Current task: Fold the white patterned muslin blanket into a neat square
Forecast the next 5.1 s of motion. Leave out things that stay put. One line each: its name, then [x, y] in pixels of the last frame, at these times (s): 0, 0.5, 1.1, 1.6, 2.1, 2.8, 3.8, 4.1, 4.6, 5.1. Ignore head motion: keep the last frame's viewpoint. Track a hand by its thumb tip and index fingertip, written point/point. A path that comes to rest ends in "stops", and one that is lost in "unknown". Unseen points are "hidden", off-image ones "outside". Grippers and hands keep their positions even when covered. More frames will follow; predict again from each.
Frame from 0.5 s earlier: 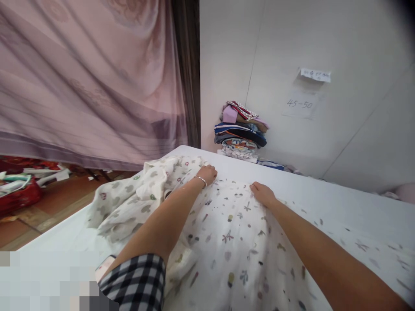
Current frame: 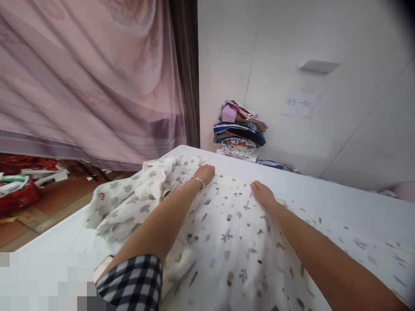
white patterned muslin blanket: [257, 251] [257, 251] [282, 285] [297, 296] [293, 286] [297, 284] [290, 270] [303, 276] stops
left hand: [213, 174]/[213, 176] [213, 171]/[213, 171] [245, 195]/[242, 184] [245, 195]/[240, 182] [243, 194]/[239, 182] [242, 194]/[238, 181] unknown
right hand: [252, 185]/[252, 190] [251, 184]/[252, 189] [248, 184]/[250, 184] [348, 222]/[337, 221] [343, 221]/[339, 219] [388, 241]/[382, 239] outside outside outside outside

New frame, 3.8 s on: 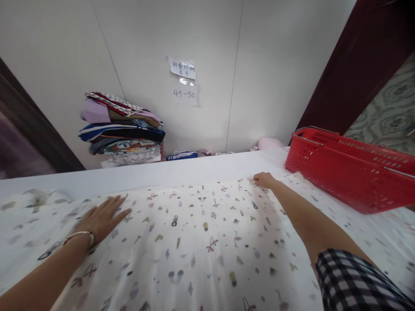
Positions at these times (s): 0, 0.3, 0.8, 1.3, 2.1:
right hand: [256, 181]/[254, 182] [254, 177]/[251, 178] [274, 180]/[268, 178] [273, 177]/[269, 176] [286, 180]/[283, 176]

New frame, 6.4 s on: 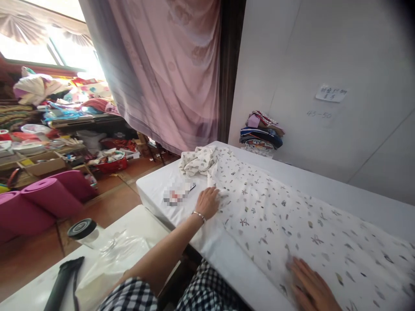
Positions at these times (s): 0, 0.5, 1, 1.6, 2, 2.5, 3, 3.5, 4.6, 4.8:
white patterned muslin blanket: [305, 225] [299, 226] [296, 225] [293, 223] [296, 224] [292, 220] [284, 208] [279, 207] [289, 211] [294, 214]
left hand: [218, 203]/[221, 194] [193, 188]/[195, 185] unknown

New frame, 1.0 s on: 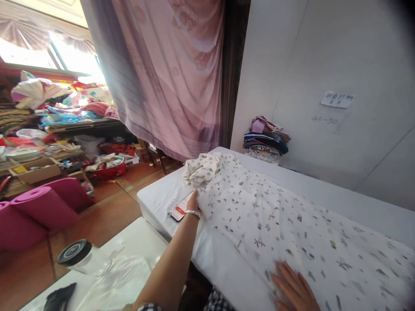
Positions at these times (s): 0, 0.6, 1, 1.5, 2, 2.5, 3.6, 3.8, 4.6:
white patterned muslin blanket: [323, 248] [320, 246] [321, 246] [318, 242] [309, 228] [304, 228] [311, 230] [316, 232] [282, 236]

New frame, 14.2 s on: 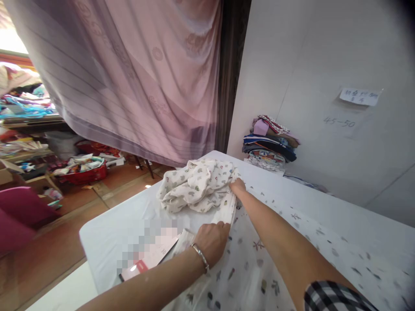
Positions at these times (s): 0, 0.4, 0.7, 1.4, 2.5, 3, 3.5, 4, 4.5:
white patterned muslin blanket: [282, 263] [300, 283] outside outside outside outside outside [313, 310] outside
left hand: [224, 235]/[226, 235] [213, 266]/[220, 242] outside unknown
right hand: [228, 185]/[231, 180] [251, 191]/[248, 188] [275, 205]/[274, 207] outside [372, 242]/[363, 235] [313, 207]/[312, 206] [311, 217]/[316, 217] [269, 172]/[270, 175] [258, 245]/[253, 229]

